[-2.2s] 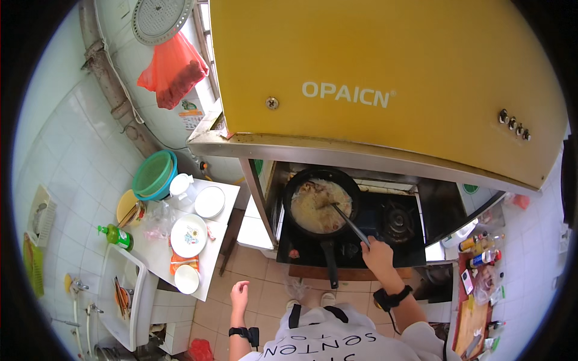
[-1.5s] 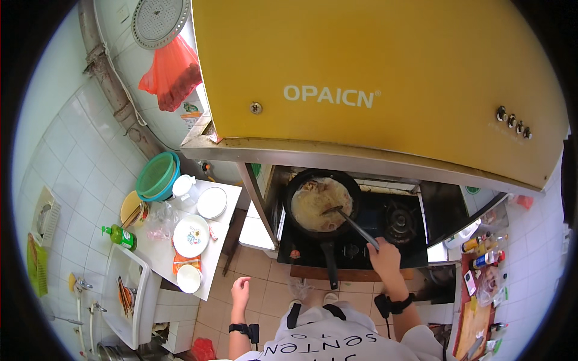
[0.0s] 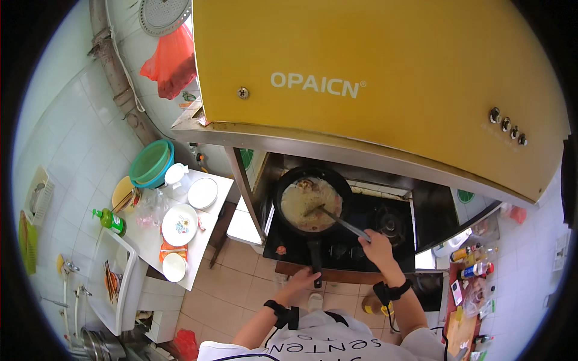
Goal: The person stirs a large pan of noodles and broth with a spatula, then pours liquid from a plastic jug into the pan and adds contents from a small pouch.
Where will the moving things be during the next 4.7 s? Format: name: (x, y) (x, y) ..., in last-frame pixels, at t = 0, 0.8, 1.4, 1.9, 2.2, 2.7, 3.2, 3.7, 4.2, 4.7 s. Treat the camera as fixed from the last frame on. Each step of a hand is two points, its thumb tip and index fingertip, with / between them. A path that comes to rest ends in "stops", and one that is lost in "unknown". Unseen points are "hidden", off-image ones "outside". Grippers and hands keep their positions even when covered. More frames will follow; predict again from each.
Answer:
black spatula with long grey handle: (343, 223) (345, 222) (355, 224) (342, 214) (333, 208) (341, 226) (366, 224) (335, 214) (364, 229) (343, 218)
right hand: (361, 239)/(366, 233) (365, 234)/(368, 230) (378, 237)/(381, 231) (364, 221)/(366, 213) (353, 222)/(356, 217) (365, 244)/(368, 235) (387, 233)/(390, 231) (351, 229)/(356, 227) (387, 242)/(390, 237) (362, 232)/(366, 229)

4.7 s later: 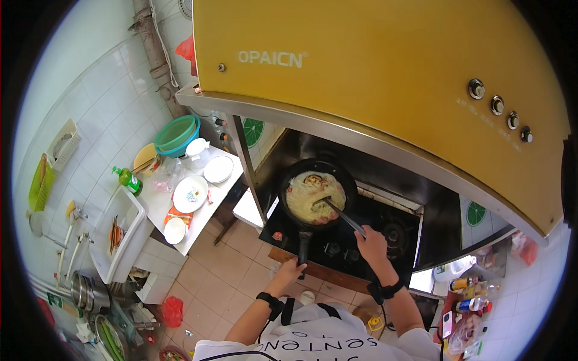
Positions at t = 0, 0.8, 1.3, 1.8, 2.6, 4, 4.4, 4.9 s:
black spatula with long grey handle: (341, 215) (327, 209) (350, 235) (336, 206) (360, 229) (336, 228) (349, 229) (335, 205)
right hand: (357, 232)/(363, 230) (339, 233)/(345, 230) (368, 256)/(373, 251) (351, 227)/(357, 221) (377, 245)/(383, 243) (346, 257)/(353, 254) (361, 250)/(368, 248) (340, 229)/(347, 227)

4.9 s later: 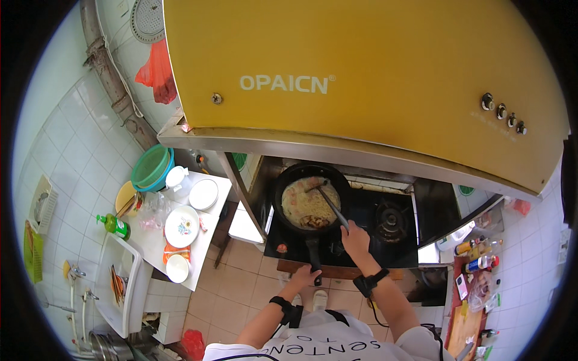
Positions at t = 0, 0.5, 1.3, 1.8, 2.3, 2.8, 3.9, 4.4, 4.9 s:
black spatula with long grey handle: (332, 206) (348, 236) (327, 218) (324, 213) (337, 239) (325, 205) (326, 219) (337, 209) (365, 220)
right hand: (343, 227)/(349, 223) (367, 258)/(373, 253) (341, 236)/(348, 236) (335, 238)/(341, 236) (356, 261)/(363, 255) (340, 227)/(347, 226) (339, 238)/(346, 236) (350, 228)/(356, 220) (380, 230)/(382, 222)

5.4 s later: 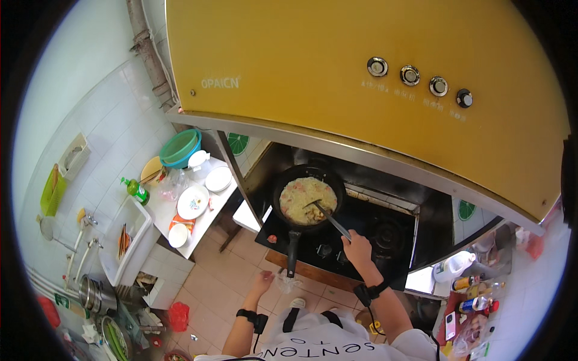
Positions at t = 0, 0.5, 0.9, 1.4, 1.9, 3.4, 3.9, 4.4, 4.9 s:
black spatula with long grey handle: (331, 220) (327, 220) (317, 223) (325, 222) (325, 227) stops
left hand: (272, 276)/(270, 274) (257, 273)/(257, 273) (247, 271)/(248, 271) (241, 273)/(243, 272) (268, 278)/(270, 279) (387, 320)/(386, 318) (364, 334)/(362, 332) (348, 352)/(345, 349) (340, 347)/(337, 341)
right hand: (343, 237)/(349, 235) (340, 241)/(347, 240) (330, 248)/(338, 244) (331, 248)/(339, 247) (340, 280)/(360, 267) outside/(431, 360) (459, 299)/(466, 309) (466, 303)/(476, 305) (475, 300)/(477, 306)

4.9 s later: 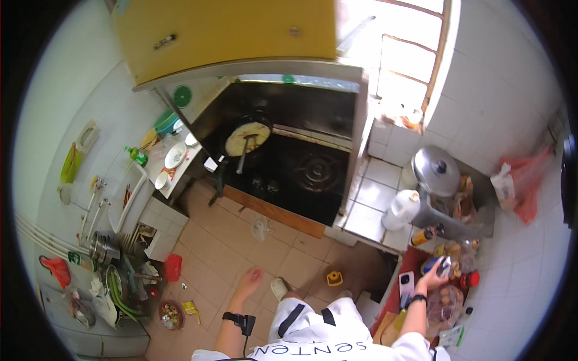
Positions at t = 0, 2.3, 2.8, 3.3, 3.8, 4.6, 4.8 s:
black spatula with long grey handle: (243, 155) (195, 153) (198, 153) (199, 154) (199, 154) (212, 152) (220, 153)
dark sauce bottle with blue label: (436, 267) (256, 164) (260, 163) (261, 162) (262, 163) (262, 186) (274, 216)
left hand: (261, 275)/(261, 270) (186, 165)/(190, 167) (186, 165)/(191, 167) (187, 166)/(191, 168) (187, 166)/(191, 169) (204, 164)/(208, 164) (212, 166)/(216, 166)
right hand: (440, 261)/(446, 270) (250, 161)/(267, 148) (254, 161)/(269, 149) (251, 160)/(268, 147) (253, 161)/(269, 147) (264, 185)/(286, 178) (279, 213)/(300, 210)

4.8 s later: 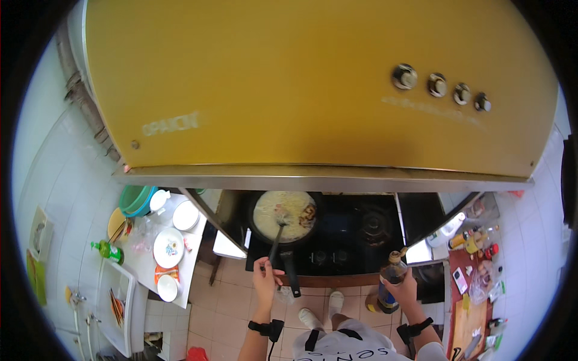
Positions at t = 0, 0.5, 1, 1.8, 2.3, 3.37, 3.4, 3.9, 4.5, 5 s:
black spatula with long grey handle: (275, 243) (280, 244) (280, 244) (280, 244) (280, 244) (266, 245) (265, 245) (258, 258) (265, 266) (264, 266)
dark sauce bottle with blue label: (390, 287) (434, 294) (468, 269) (472, 252) (472, 252) (472, 252) (472, 252) (472, 252) hidden hidden
white plastic jug: (445, 231) (445, 231) (445, 231) (445, 231) (446, 232) (373, 261) (370, 260) (335, 245) (327, 240) (326, 229)
left hand: (268, 261)/(269, 259) (275, 281)/(270, 277) (335, 318)/(330, 313) (354, 342)/(348, 339) (326, 339)/(321, 336) (262, 249)/(257, 247) (264, 250)/(259, 248) (245, 273)/(244, 274) (252, 296)/(252, 294) (255, 296)/(254, 294)
right hand: (384, 282)/(401, 269) (431, 295)/(445, 289) (464, 267)/(472, 264) (444, 249)/(442, 251) (443, 226)/(441, 230) (384, 252)/(383, 250) (380, 251)/(380, 250) (333, 239)/(345, 238) (307, 229)/(318, 227) (306, 227)/(313, 222)

